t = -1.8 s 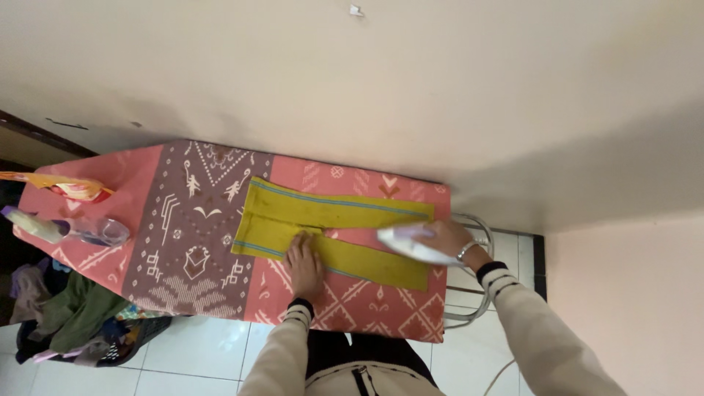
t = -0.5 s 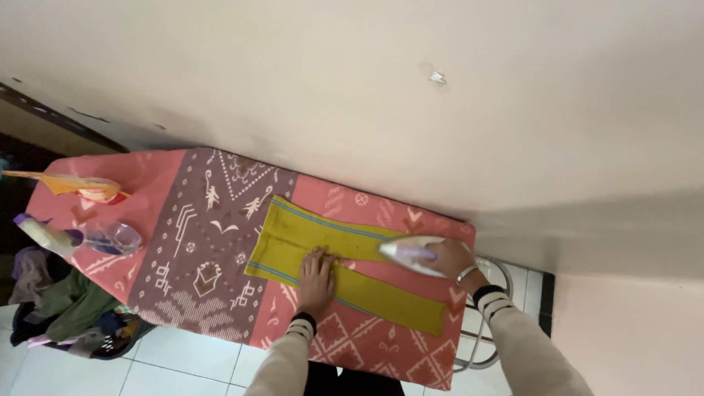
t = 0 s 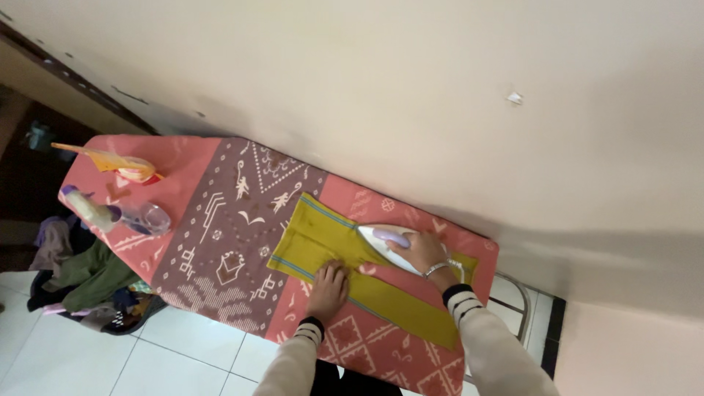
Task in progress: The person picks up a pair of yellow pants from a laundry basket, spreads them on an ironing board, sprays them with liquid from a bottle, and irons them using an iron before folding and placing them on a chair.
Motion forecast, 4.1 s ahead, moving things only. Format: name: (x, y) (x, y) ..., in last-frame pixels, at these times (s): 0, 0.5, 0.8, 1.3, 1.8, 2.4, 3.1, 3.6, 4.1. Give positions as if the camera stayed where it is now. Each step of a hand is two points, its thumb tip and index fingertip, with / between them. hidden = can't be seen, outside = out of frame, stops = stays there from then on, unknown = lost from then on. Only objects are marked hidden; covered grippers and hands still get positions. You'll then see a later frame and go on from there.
white and purple iron: (396, 246) (384, 250) (388, 239) (344, 235) (332, 233) (321, 229) (367, 245) (434, 280) (436, 280)
left hand: (347, 281)/(344, 269) (337, 271)/(330, 261) (294, 223)/(283, 221) (285, 225)/(281, 223) (278, 225)/(278, 227) (275, 226)/(275, 228) (319, 238)/(306, 221) (355, 247)/(343, 222) (355, 248)/(353, 223)
right hand: (388, 248)/(401, 247) (380, 250)/(391, 246) (386, 233)/(396, 234) (337, 236)/(353, 232) (324, 239)/(343, 232) (311, 226)/(331, 224) (359, 245)/(375, 243) (432, 276)/(446, 277) (430, 280)/(442, 279)

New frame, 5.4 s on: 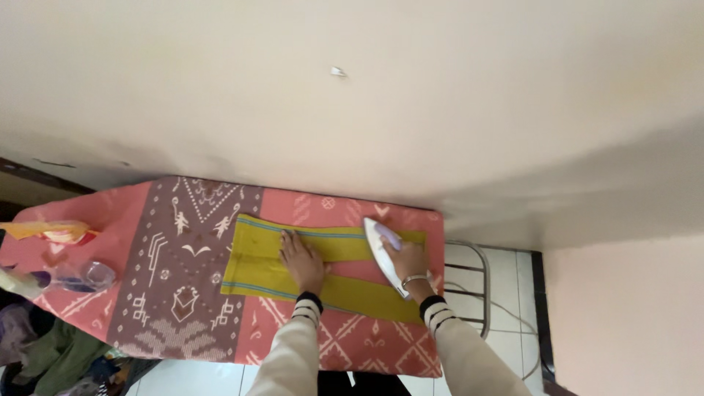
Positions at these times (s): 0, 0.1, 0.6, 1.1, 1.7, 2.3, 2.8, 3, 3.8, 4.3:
yellow pants: (319, 251) (319, 251) (319, 251) (319, 251) (319, 251) (319, 251) (319, 251) (319, 251) (302, 263) (315, 251)
white and purple iron: (389, 253) (405, 259) (433, 270) (438, 266) (439, 268) (465, 283) (458, 286) (460, 289) (457, 295) (457, 295)
left hand: (317, 248)/(295, 230) (332, 248)/(318, 231) (402, 287)/(398, 254) (403, 287)/(398, 254) (417, 289)/(405, 255) (427, 300)/(430, 272) (415, 295)/(420, 277) (369, 288)/(376, 269) (236, 295)/(241, 276) (227, 255)/(222, 253)
right hand: (377, 246)/(392, 253) (397, 245)/(408, 256) (433, 249)/(439, 267) (437, 245)/(444, 262) (440, 248)/(445, 265) (463, 263)/(463, 281) (463, 269)/(460, 286) (466, 269)/(466, 286) (363, 317)/(362, 297) (405, 270)/(410, 263)

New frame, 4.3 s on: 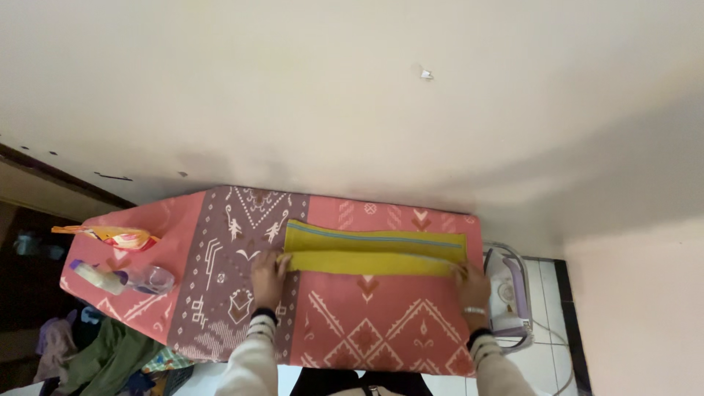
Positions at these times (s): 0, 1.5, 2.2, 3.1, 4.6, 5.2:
yellow pants: (368, 253) (350, 258) stops
left hand: (287, 258)/(281, 257) (286, 234)/(278, 233) (289, 257)/(276, 255) (353, 293)/(353, 268) (381, 310)/(387, 287) (308, 316)/(294, 295)
right hand: (456, 269)/(460, 262) (454, 228)/(468, 225) (451, 291)/(452, 288) (396, 302)/(409, 280) (392, 305)/(411, 285) (436, 313)/(464, 300)

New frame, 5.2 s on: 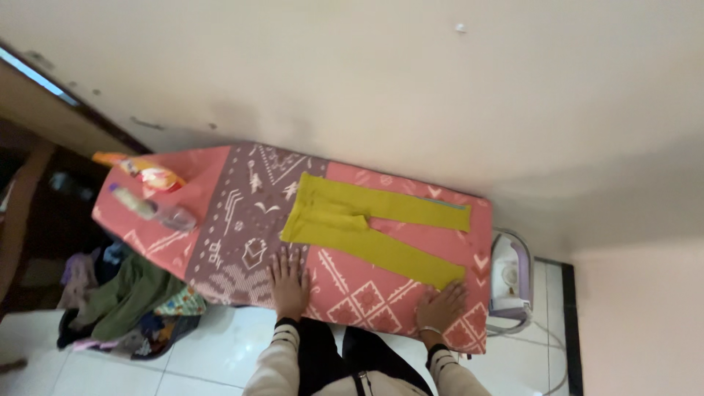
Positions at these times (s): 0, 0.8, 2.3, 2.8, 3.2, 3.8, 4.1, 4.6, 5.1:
clear spray bottle: (154, 209) (154, 209) (356, 283) (453, 321) (442, 274) (348, 239) (282, 217) (171, 218) (167, 218)
left hand: (306, 269)/(296, 248) (207, 264)/(180, 251) (297, 237)/(283, 218) (369, 247)/(359, 225) (396, 237)/(388, 214) (312, 222)/(297, 204) (245, 222)/(227, 209) (153, 235)/(135, 227) (138, 236)/(124, 227)
right hand: (430, 284)/(458, 276) (247, 283)/(254, 249) (341, 270)/(342, 256) (440, 304)/(443, 286) (436, 254)/(444, 253) (337, 227)/(337, 214) (256, 212)/(261, 210) (131, 231)/(130, 207) (121, 236)/(122, 210)

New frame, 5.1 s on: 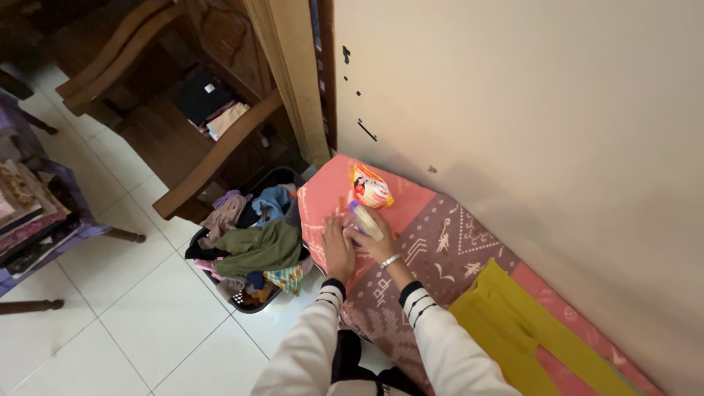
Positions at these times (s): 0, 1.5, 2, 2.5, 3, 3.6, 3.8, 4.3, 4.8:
clear spray bottle: (364, 224) (341, 207) stops
left hand: (347, 232)/(337, 216) (520, 386)/(515, 350) outside outside outside/(560, 388) (519, 385)/(535, 370) (521, 385)/(537, 368) (517, 378)/(533, 361) (476, 328)/(487, 312)
right hand: (346, 231)/(357, 208) (526, 385)/(548, 373) outside outside outside outside outside outside (570, 391)/outside

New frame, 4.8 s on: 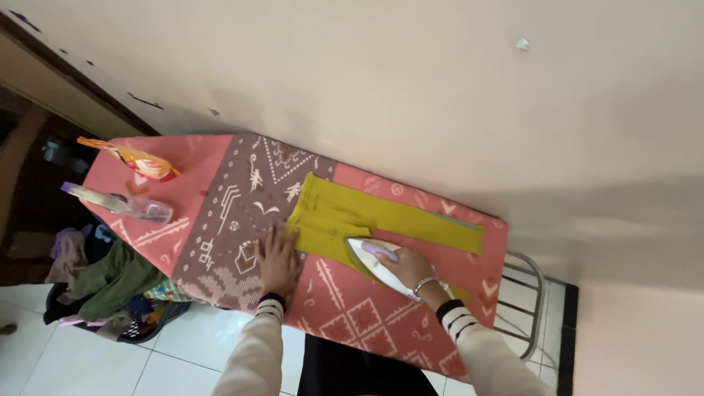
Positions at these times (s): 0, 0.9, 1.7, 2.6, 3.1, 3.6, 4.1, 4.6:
white and purple iron: (383, 265) (320, 247) (404, 285) (466, 316) (477, 325) (468, 335) (458, 311) (470, 319)
left hand: (293, 251)/(299, 231) (272, 242)/(268, 241) (333, 257)/(320, 235) (400, 278)/(400, 248) (399, 262)/(394, 250) (394, 258)/(389, 249) (396, 258)/(388, 252) (399, 268)/(397, 253)
right hand: (379, 260)/(389, 265) (315, 254)/(340, 255) (398, 283)/(411, 287) (463, 302)/(469, 316) (477, 310)/(479, 330) (460, 324)/(465, 341) (445, 296)/(448, 310) (461, 307)/(468, 321)

